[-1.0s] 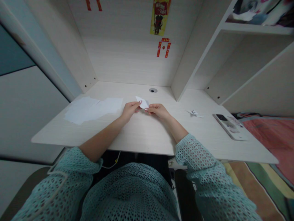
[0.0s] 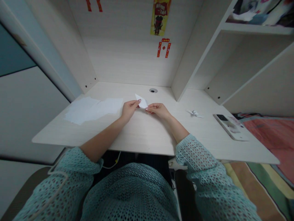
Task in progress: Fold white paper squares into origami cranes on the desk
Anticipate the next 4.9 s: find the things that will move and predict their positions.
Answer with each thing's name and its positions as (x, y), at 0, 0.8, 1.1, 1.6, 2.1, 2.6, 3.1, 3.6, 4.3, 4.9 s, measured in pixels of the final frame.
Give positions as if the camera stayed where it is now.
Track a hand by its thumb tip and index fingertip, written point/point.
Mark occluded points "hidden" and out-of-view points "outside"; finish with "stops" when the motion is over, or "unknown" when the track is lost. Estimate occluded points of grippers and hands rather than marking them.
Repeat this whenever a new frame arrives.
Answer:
partly folded white origami paper: (142, 103) (145, 104) (146, 104) (146, 106) (143, 107) (144, 105) (145, 105) (147, 104) stops
left hand: (141, 100)/(140, 107) (148, 108)/(147, 98) (148, 108)/(147, 99) (147, 107)/(144, 96) (143, 103)/(143, 103) (144, 103)/(144, 101) (148, 110)/(147, 100) (146, 105)/(148, 104) (144, 104)/(147, 105) (147, 109)/(147, 100)
right hand: (146, 109)/(147, 109) (147, 107)/(147, 110) (147, 107)/(148, 111) (148, 107)/(149, 111) (148, 107)/(150, 109) (147, 106)/(148, 109) (146, 107)/(148, 109) (147, 105)/(150, 108) (146, 106)/(144, 106) (148, 103)/(146, 103)

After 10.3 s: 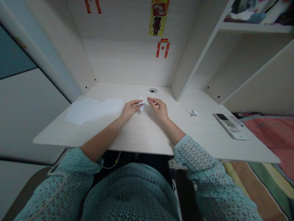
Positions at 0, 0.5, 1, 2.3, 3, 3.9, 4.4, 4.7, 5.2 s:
left hand: (143, 105)/(142, 101) (143, 107)/(144, 103) (141, 107)/(146, 102) (143, 108)/(149, 103) (145, 107)/(146, 104) (145, 107)/(146, 107) (146, 108)/(147, 107) (147, 110)/(148, 110) (146, 109)/(146, 110)
right hand: (149, 101)/(147, 99) (144, 109)/(143, 105) (144, 108)/(143, 104) (146, 107)/(144, 104) (146, 107)/(145, 105) (147, 107)/(146, 107) (147, 106)/(147, 104) (147, 108)/(144, 101) (146, 108)/(142, 103)

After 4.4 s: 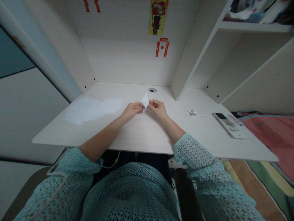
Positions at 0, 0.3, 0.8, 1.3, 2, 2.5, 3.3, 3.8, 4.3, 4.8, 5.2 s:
partly folded white origami paper: (145, 103) (145, 107) (145, 105) (145, 105) (144, 106) (144, 107) (144, 104) (145, 105) (144, 105) (144, 108) (144, 109)

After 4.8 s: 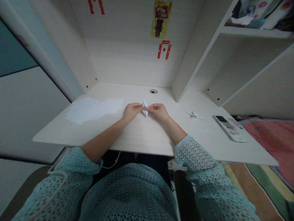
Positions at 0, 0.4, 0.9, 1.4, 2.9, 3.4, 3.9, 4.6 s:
left hand: (146, 108)/(145, 107) (146, 107)/(144, 111) (144, 104)/(143, 108) (144, 104)/(143, 109) (142, 102)/(141, 106) (143, 102)/(143, 107) (142, 101)/(142, 106) (141, 101)/(139, 108)
right hand: (146, 109)/(148, 110) (146, 108)/(146, 109) (145, 107)/(146, 110) (145, 109)/(148, 114) (143, 109)/(145, 113) (140, 112)/(142, 116) (142, 110)/(143, 114) (143, 109)/(142, 112)

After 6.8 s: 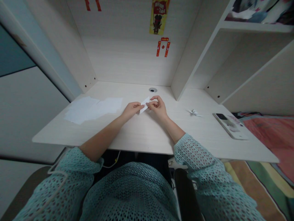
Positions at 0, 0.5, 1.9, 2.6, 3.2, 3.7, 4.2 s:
left hand: (146, 106)/(142, 111) (143, 102)/(142, 104) (144, 105)/(144, 101) (144, 105)/(145, 102) (145, 105)/(145, 103) stops

